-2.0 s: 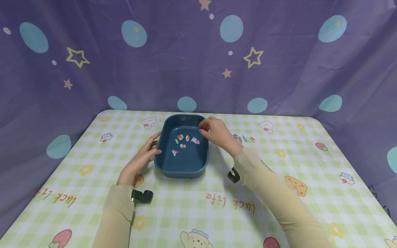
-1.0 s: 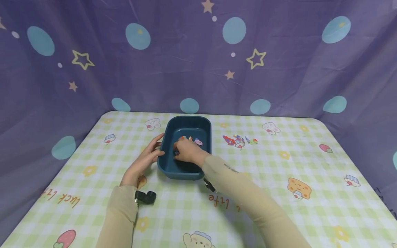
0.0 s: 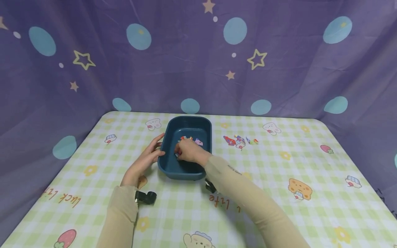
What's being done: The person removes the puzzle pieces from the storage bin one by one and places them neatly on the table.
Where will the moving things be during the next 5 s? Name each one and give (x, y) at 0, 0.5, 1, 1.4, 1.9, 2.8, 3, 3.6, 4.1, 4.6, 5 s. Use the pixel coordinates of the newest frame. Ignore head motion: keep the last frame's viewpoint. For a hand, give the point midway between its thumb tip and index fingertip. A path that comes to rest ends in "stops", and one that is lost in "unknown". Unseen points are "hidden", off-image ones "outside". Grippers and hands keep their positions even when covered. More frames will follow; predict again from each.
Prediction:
small pink triangular puzzle piece: (177, 155) (179, 150) (190, 141) (207, 135) (233, 137) (257, 140) (260, 140) stops
right hand: (172, 156) (173, 152) (185, 141) (201, 136) (224, 136) (253, 139) (255, 139) (257, 140) (238, 135) (212, 134) (198, 132)

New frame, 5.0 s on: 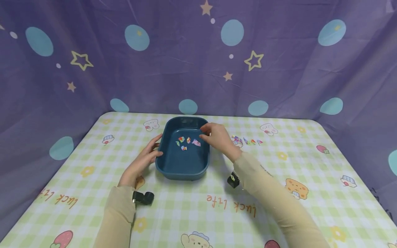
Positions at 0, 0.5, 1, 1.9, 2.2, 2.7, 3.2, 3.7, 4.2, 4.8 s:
pink and purple puzzle piece: (196, 143) hidden hidden hidden (186, 145) (186, 141) (197, 137) (216, 136) (227, 142) (230, 148)
right hand: (196, 133) (185, 136) (188, 143) (184, 146) (181, 145) (182, 141) (192, 138) (210, 135) (222, 141) (225, 149)

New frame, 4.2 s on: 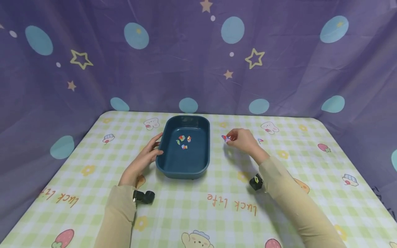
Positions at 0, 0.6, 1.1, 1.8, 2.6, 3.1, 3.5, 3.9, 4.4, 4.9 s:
pink and purple puzzle piece: (228, 141) (231, 147) stops
right hand: (223, 140) (226, 148) (226, 148) (220, 139) (193, 135) (181, 140) (176, 143) (177, 146) stops

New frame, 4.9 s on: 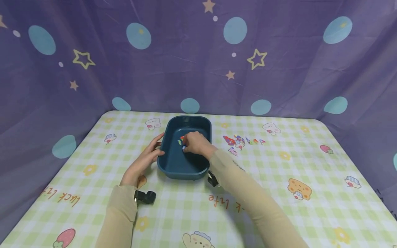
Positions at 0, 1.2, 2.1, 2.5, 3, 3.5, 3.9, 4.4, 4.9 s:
small lilac and red puzzle piece: (184, 148) (202, 136) (234, 139) (240, 148) (241, 150) stops
right hand: (179, 147) (197, 136) (228, 140) (235, 148) (237, 150) (238, 147) (227, 139) (203, 132) (187, 135)

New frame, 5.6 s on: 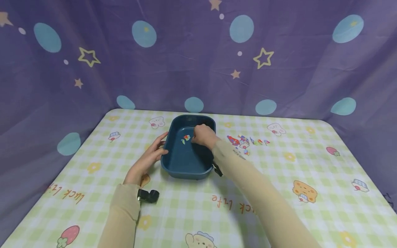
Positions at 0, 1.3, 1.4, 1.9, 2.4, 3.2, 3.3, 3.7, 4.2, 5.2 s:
small orange and white puzzle piece: hidden (190, 144) (189, 144) (189, 143) (192, 142) (207, 139) (210, 138) (226, 141) (243, 143) (253, 150)
right hand: (189, 141) (186, 144) (186, 145) (186, 145) (189, 143) (204, 140) (206, 140) (221, 141) (238, 145) (249, 151)

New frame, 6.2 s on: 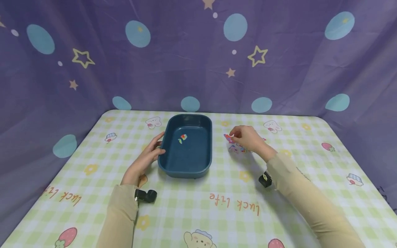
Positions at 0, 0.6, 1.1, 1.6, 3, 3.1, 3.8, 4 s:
rainbow striped puzzle piece: (184, 137) (184, 137) (184, 137) (184, 137) (186, 140) (187, 140) (194, 137) (198, 135)
right hand: (226, 138) (203, 131) (186, 133) (181, 136) (180, 144) (181, 144) (188, 138) (193, 136)

